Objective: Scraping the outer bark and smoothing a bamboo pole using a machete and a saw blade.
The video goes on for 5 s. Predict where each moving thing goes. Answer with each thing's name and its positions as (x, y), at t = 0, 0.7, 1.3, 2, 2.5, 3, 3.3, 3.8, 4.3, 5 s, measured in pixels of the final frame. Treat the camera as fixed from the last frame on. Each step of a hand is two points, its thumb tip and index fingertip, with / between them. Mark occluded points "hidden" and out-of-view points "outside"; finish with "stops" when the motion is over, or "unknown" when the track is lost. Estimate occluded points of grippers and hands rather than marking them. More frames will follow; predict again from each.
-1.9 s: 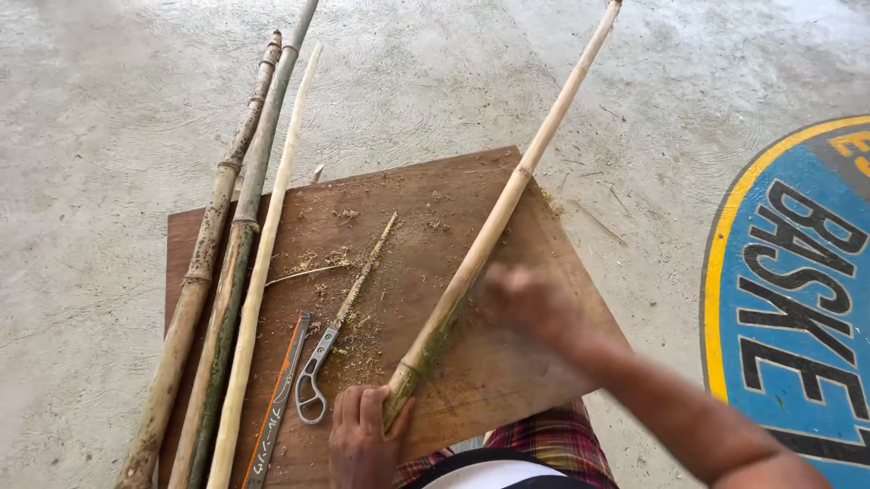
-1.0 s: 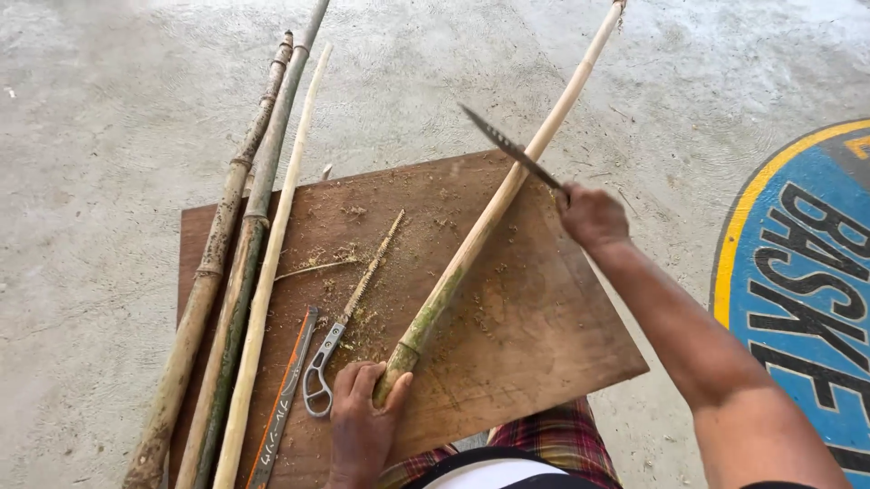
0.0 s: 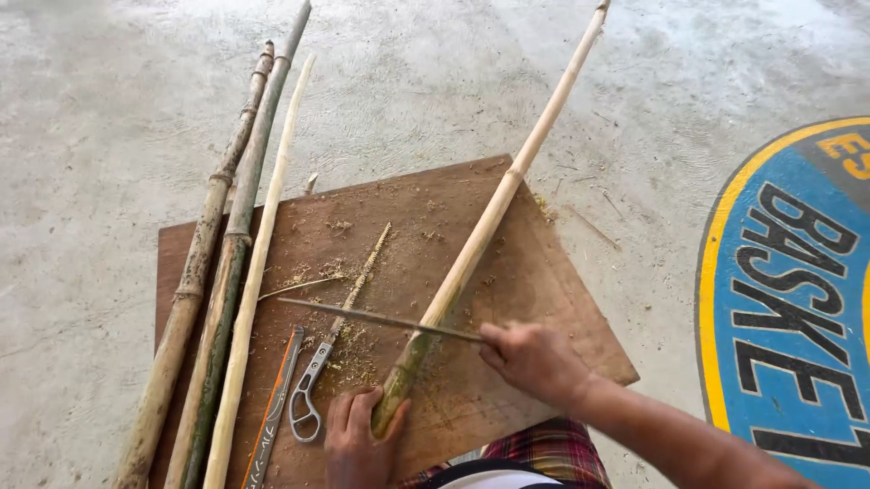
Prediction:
machete: (415, 326) (436, 308) (463, 283) (443, 304) (482, 218) (510, 169) (394, 313) (467, 223) (510, 172) (500, 177)
left hand: (404, 405)/(377, 393) (394, 395)/(368, 379) (398, 397)/(369, 370) (396, 393)/(366, 371) (397, 393)/(370, 365) (404, 403)/(377, 369) (403, 403)/(377, 370) (407, 405)/(383, 373) stops
right hand: (481, 337)/(499, 339) (492, 321)/(512, 324) (530, 302)/(538, 302) (493, 320)/(511, 324) (524, 244)/(536, 254) (530, 195)/(539, 207) (460, 315)/(478, 320) (497, 247)/(513, 258) (531, 200)/(539, 212) (526, 204)/(536, 216)

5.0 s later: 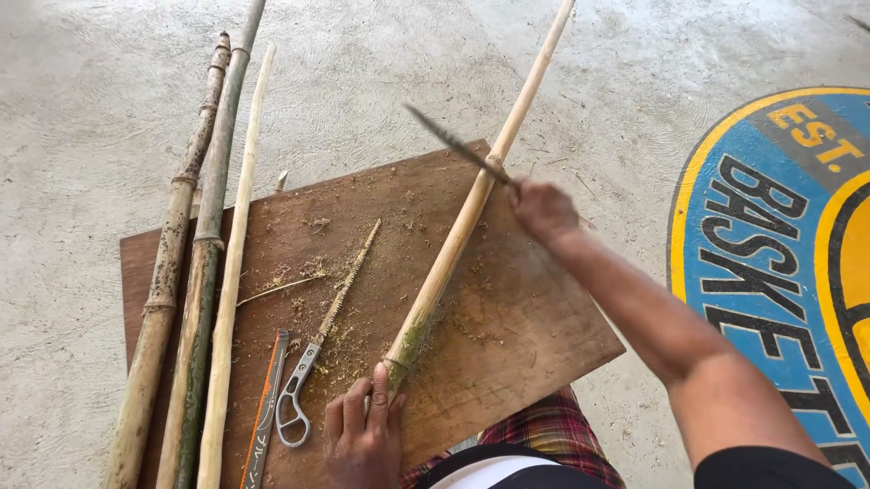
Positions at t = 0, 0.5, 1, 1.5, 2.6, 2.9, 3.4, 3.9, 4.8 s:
scraped bamboo pole: (476, 204) (470, 201) (467, 201) (451, 200) (440, 205) (449, 207) (474, 197) (470, 199) (477, 190)
machete: (478, 162) (462, 179) (404, 267) (543, 372) (488, 303) (589, 227) (558, 164) (460, 197) (388, 282)
left hand: (401, 401)/(378, 368) (391, 397)/(365, 366) (387, 391)/(360, 363) (347, 351)/(321, 321) (340, 323)/(305, 294) (356, 352)/(327, 333) (412, 372)/(376, 346) (412, 371)/(379, 341) (412, 373)/(383, 341)
right hand: (506, 188)/(516, 200) (506, 210)/(508, 217) (459, 287)/(474, 293) (596, 370)/(612, 383) (542, 312)/(545, 314) (612, 239)/(618, 251) (589, 192)/(593, 201) (494, 222)/(505, 226) (456, 279)/(474, 289)

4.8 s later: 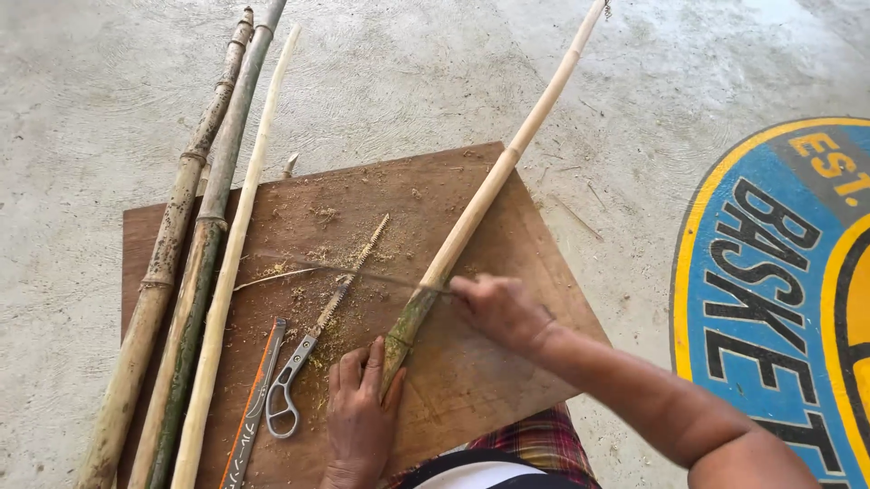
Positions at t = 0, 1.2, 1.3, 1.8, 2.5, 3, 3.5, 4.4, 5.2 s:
machete: (387, 278) (526, 234) (520, 240) (501, 145) (501, 140) (432, 224) (448, 210) (393, 262) (432, 213)
left hand: (404, 373)/(377, 338) (404, 373)/(378, 338) (404, 373)/(379, 338) (406, 377)/(380, 340) (403, 377)/(379, 339) (398, 368)/(372, 340) (397, 366)/(368, 353) stops
right hand: (457, 281)/(475, 293) (562, 289)/(572, 296) (559, 285)/(568, 295) (522, 169)/(533, 175) (525, 171)/(534, 182) (465, 231)/(483, 244) (477, 229)/(488, 229) (452, 283)/(457, 273) (459, 223)/(477, 240)

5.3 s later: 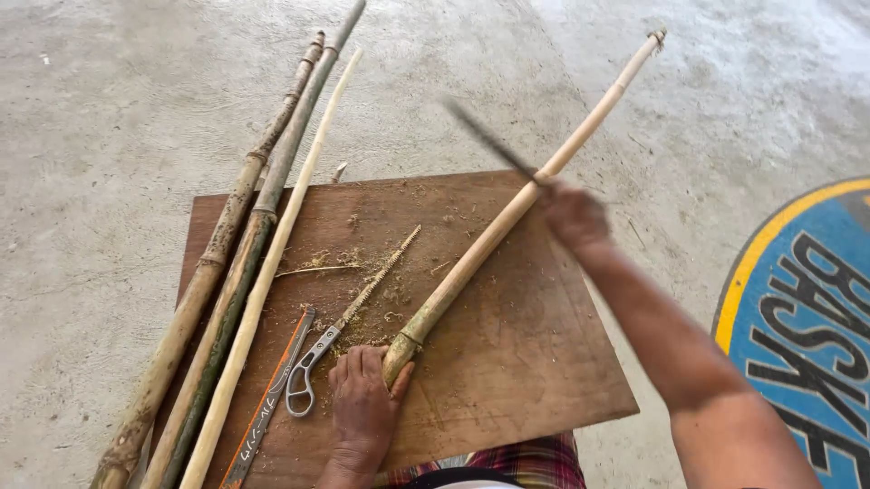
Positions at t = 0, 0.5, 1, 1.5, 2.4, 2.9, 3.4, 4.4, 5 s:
machete: (517, 163) (398, 294) (490, 200) (528, 186) (404, 288) (427, 282) (469, 240) (462, 213) (415, 284)
left hand: (411, 366)/(381, 349) (410, 368)/(380, 353) (406, 356)/(382, 345) (412, 364)/(383, 351) (406, 354)/(380, 345) (405, 354)/(379, 345) (410, 361)/(381, 349) (395, 343)/(373, 329) (399, 349)/(368, 326)
right hand: (537, 192)/(547, 209) (467, 313)/(474, 309) (524, 231)/(532, 237) (545, 217)/(551, 223) (457, 315)/(469, 316) (466, 298)/(481, 303) (489, 258)/(500, 260) (499, 238)/(511, 253) (466, 312)/(479, 316)

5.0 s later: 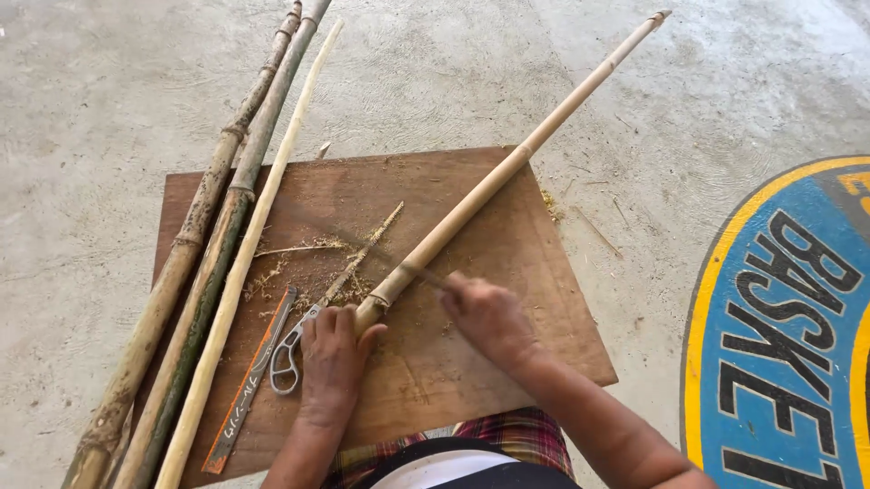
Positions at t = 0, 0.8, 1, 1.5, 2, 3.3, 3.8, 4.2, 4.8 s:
scraped bamboo pole: (500, 175) (470, 178) (467, 175) (466, 178) (470, 180) (464, 183) (461, 168) (468, 173) (459, 169)
machete: (397, 264) (515, 303) (455, 269) (321, 308) (273, 287) stops
gray-handled hand saw: (325, 300) (325, 300) (325, 300) (325, 300) (318, 318) (446, 375) (517, 264) (670, 291) (472, 280)
left hand: (382, 329)/(351, 307) (350, 228)/(330, 205) (360, 219)/(331, 194) (366, 217)/(337, 180) (354, 236)/(330, 209) (354, 233)/(330, 208) (368, 202)/(333, 180) (366, 214)/(338, 192) (369, 197)/(334, 180)
right hand: (449, 291)/(462, 295) (533, 332)/(558, 318) (473, 294)/(499, 282) (298, 387)/(322, 308) (274, 412)/(275, 383) (486, 388)/(484, 376) (546, 292)/(542, 278) (672, 313)/(681, 306) (501, 307)/(491, 291)

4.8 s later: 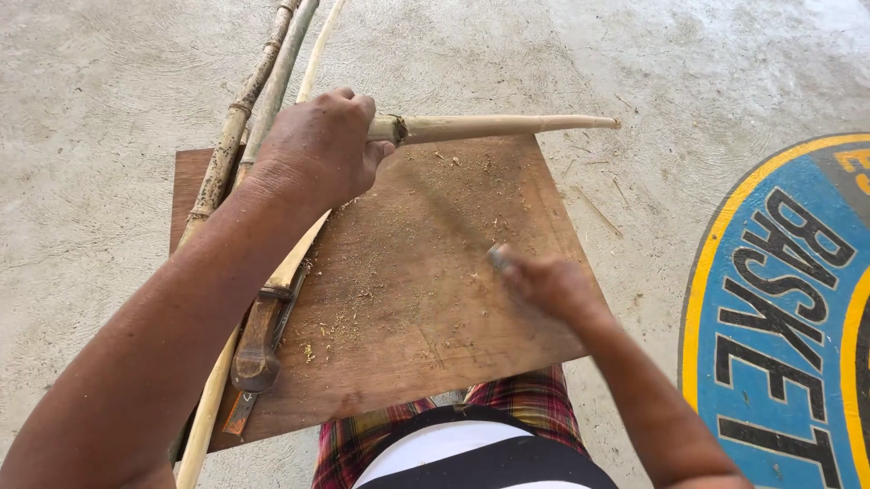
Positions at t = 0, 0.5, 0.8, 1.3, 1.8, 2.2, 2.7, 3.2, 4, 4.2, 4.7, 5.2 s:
scraped bamboo pole: (476, 126) (490, 166) (468, 190) (446, 185) (417, 192) (429, 172) (440, 178) (445, 176) (441, 185) stops
gray-handled hand saw: (483, 244) (635, 245) (658, 258) (541, 252) (540, 247) (540, 237) (499, 239) (543, 250) (533, 262) stops
left hand: (388, 155)/(353, 139) (384, 213)/(361, 201) (347, 301)/(328, 276) (335, 328)/(310, 304) (341, 332)/(314, 312) (350, 324)/(320, 304) (366, 339)/(334, 315) (360, 338)/(333, 310) (359, 337)/(337, 307) (360, 340)/(338, 311) stops
right hand: (510, 271)/(500, 257) (649, 266)/(657, 265) (668, 274)/(675, 269) (536, 289)/(539, 266) (533, 293)/(535, 272) (522, 313)/(537, 280) (511, 300)/(526, 265) (552, 304)/(561, 279) (536, 432)/(535, 423) (542, 391)/(551, 390) (485, 473)/(463, 438) (420, 479)/(374, 465)

